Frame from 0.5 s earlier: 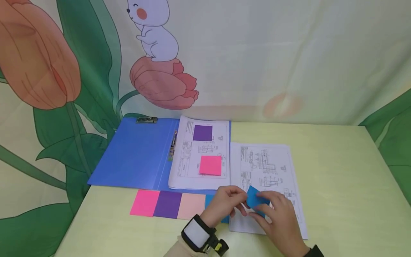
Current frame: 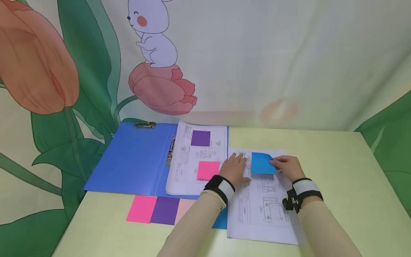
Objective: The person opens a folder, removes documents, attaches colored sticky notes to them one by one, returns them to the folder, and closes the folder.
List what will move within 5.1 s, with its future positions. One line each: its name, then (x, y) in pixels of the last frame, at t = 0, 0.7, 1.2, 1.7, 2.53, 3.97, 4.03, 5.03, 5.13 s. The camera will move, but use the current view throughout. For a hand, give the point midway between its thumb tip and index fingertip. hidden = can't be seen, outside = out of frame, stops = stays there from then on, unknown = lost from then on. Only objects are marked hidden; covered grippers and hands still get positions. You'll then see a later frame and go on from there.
peach sticky note pad: (184, 209) (184, 209) (184, 209) (184, 209) (184, 209) (184, 209) (184, 209) (203, 224) (204, 250)
left hand: (240, 166) (240, 171) (239, 172) (240, 172) (239, 174) (234, 170) (224, 173) (194, 216) (200, 219)
right hand: (259, 158) (256, 160) (255, 160) (255, 161) (261, 154) (262, 195) (262, 195) (206, 213) (203, 217)

